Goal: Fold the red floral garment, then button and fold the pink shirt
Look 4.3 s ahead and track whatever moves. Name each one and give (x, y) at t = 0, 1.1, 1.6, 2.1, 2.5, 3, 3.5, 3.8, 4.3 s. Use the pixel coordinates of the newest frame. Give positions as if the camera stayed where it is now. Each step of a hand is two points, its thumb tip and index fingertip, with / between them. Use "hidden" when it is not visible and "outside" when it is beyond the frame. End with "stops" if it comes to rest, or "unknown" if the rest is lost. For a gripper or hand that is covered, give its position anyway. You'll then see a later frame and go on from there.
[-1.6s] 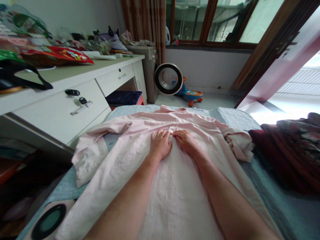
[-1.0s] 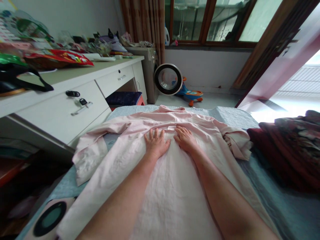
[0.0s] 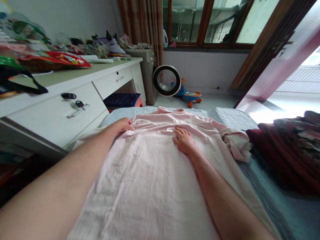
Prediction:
pale pink shirt: (166, 159) (166, 160) (164, 161) (164, 160) (164, 160) (166, 157) (164, 158) (164, 158) (162, 167)
left hand: (134, 130)/(132, 128) (145, 130)/(145, 127) (145, 131)/(145, 127) (147, 132)/(145, 126) (151, 133)/(155, 128) (166, 139)/(164, 131) (176, 185)/(177, 170) (168, 194)/(168, 186) (154, 203)/(154, 198)
right hand: (174, 138)/(173, 131) (175, 138)/(173, 131) (165, 150)/(166, 149) (169, 153)/(169, 154) (174, 143)/(175, 146) (183, 135)/(187, 131) (186, 136)/(189, 130) (194, 151)/(194, 143) (194, 209)/(191, 191)

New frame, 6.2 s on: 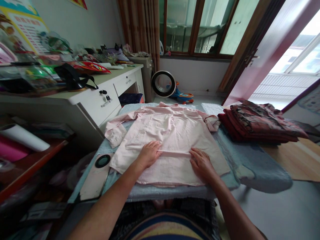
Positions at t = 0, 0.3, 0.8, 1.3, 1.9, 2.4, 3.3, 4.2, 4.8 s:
left hand: (160, 149)/(161, 145) (169, 140)/(169, 134) (170, 149)/(169, 140) (169, 168)/(168, 165) (164, 170)/(164, 171) (141, 175)/(141, 172) (142, 178)/(138, 180) (142, 182)/(143, 183) (139, 184)/(145, 184)
right hand: (193, 159)/(189, 152) (192, 159)/(190, 156) (194, 160)/(192, 159) (195, 166)/(195, 165) (197, 168)/(196, 168) (211, 170)/(209, 169) (203, 184)/(202, 179) (199, 182)/(197, 182) (202, 186)/(194, 184)

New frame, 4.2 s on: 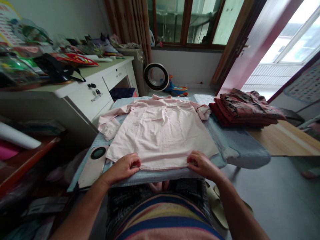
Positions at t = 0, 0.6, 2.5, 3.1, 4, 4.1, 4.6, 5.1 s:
left hand: (138, 168)/(138, 169) (135, 170)/(140, 170) (140, 135)/(139, 132) (154, 123)/(151, 119) (149, 124)/(146, 119) (150, 121)/(148, 118) (166, 107)/(162, 106) (164, 107)/(161, 104)
right hand: (190, 164)/(189, 164) (193, 167)/(186, 166) (191, 140)/(190, 134) (186, 123)/(187, 119) (170, 110)/(171, 108) (170, 110)/(171, 108) (171, 110)/(171, 108) (172, 109)/(174, 106)

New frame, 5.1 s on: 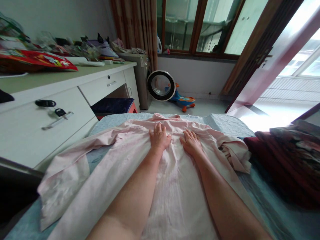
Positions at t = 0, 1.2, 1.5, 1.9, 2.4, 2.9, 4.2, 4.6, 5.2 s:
right hand: (181, 138)/(184, 132) (184, 114)/(185, 115) (178, 121)/(178, 120) (175, 122)/(178, 117) (191, 117)/(191, 119) (193, 122)/(193, 122) (188, 119)/(188, 120) (194, 123)/(197, 121) (197, 122)/(197, 122)

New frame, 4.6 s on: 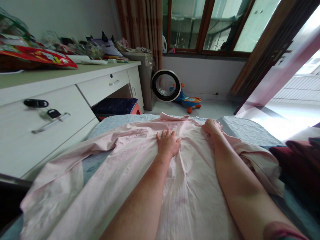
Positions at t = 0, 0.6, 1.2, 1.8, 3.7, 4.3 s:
right hand: (203, 126)/(206, 124) (207, 126)/(206, 125) (191, 121)/(189, 120) (185, 126)/(184, 121) (175, 137)/(173, 134) (180, 135)/(178, 129)

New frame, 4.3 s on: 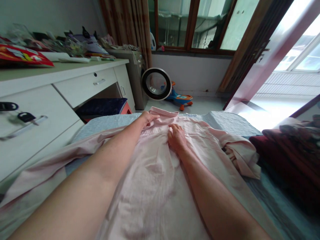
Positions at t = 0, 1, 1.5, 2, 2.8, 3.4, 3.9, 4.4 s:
left hand: (160, 116)/(156, 116) (159, 118)/(158, 118) (157, 126)/(157, 121) unknown
right hand: (170, 132)/(168, 126) (189, 121)/(190, 118) (176, 129)/(175, 126) stops

